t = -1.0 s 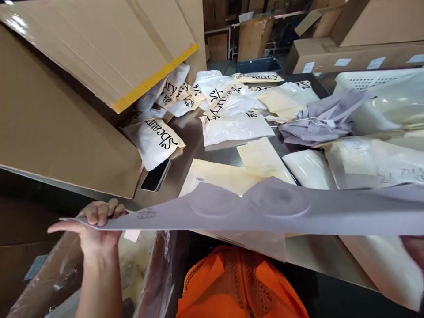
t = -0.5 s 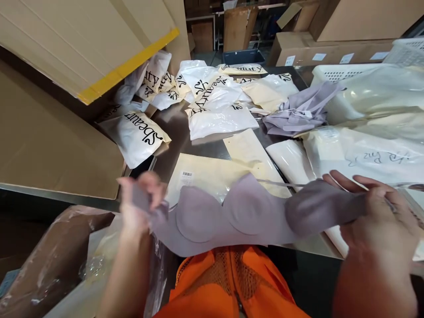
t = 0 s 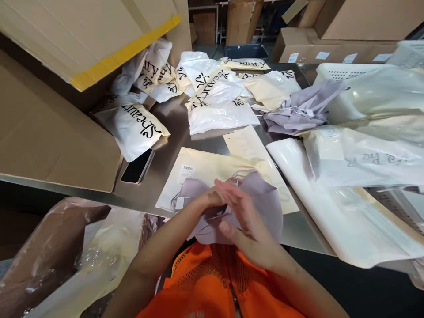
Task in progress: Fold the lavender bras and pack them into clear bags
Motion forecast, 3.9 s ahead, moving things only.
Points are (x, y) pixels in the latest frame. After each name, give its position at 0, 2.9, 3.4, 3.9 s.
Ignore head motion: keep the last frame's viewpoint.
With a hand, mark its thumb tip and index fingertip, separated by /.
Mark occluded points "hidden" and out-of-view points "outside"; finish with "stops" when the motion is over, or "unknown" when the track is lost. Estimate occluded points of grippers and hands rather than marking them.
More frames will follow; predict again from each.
lavender bra: (235, 208) hidden hidden (239, 193)
clear and cream zip bag with barcode label: (219, 177) (262, 174) (255, 179) (253, 177)
left hand: (240, 194)/(245, 182) (251, 208)/(255, 211) (267, 212)/(267, 220) (233, 172)/(235, 168)

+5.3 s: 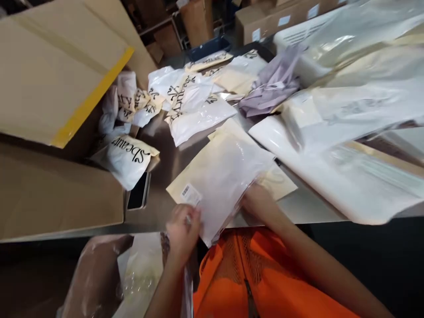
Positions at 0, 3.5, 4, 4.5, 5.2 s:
clear and cream zip bag with barcode label: (202, 119) (194, 120) (158, 99) (198, 170) (205, 177)
right hand: (238, 194)/(234, 192) (191, 131)/(196, 128) (155, 33)/(156, 44) (231, 213)/(235, 220) (248, 194)/(259, 206)

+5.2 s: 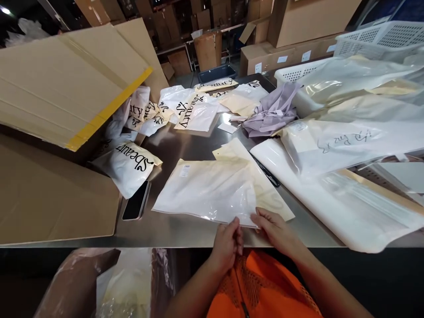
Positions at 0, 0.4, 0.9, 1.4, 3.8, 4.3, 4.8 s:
clear and cream zip bag with barcode label: (209, 190) (225, 194) (250, 201) (252, 193) (241, 203) (239, 198) (225, 193)
lavender bra: hidden hidden (252, 227) (233, 215) hidden hidden hidden

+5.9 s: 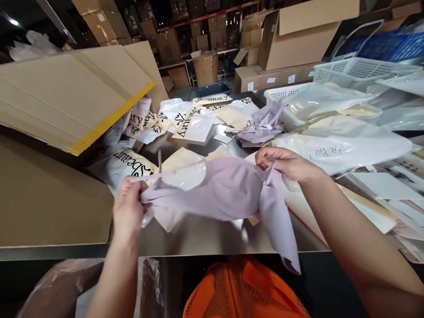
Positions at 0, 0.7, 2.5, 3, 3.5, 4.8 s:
lavender bra: (222, 188) (209, 199) (233, 203) (227, 216) (221, 215) hidden
left hand: (143, 180)/(140, 186) (157, 216)/(152, 210) (97, 203)/(98, 209) (132, 244)/(122, 256) (184, 213)/(180, 225) (162, 222)/(160, 238)
right hand: (260, 162)/(259, 161) (262, 181)/(267, 173) unknown

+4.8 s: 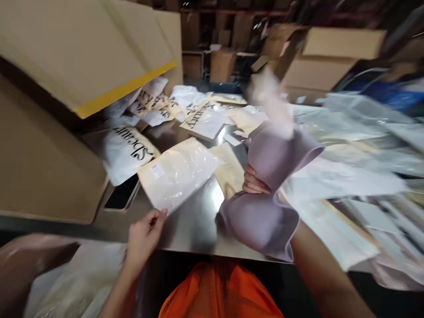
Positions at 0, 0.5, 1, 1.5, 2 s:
clear and cream zip bag with barcode label: (178, 173) (178, 174) (189, 187) (198, 188) (198, 188)
lavender bra: hidden (318, 190) (324, 201) (308, 220) (307, 222)
left hand: (165, 211)/(160, 227) (183, 194)/(186, 195) (196, 198)/(190, 201) (233, 213)/(243, 245) (236, 216)/(223, 209)

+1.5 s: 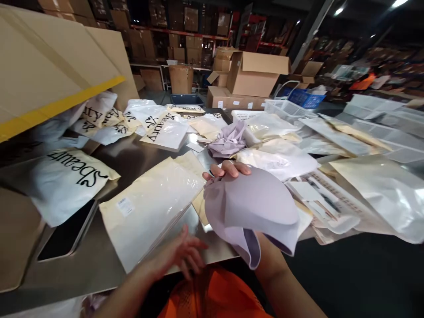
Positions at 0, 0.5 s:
left hand: (193, 222)/(210, 250) (194, 225)/(180, 221)
right hand: (253, 177)/(229, 172) (261, 203)/(242, 200)

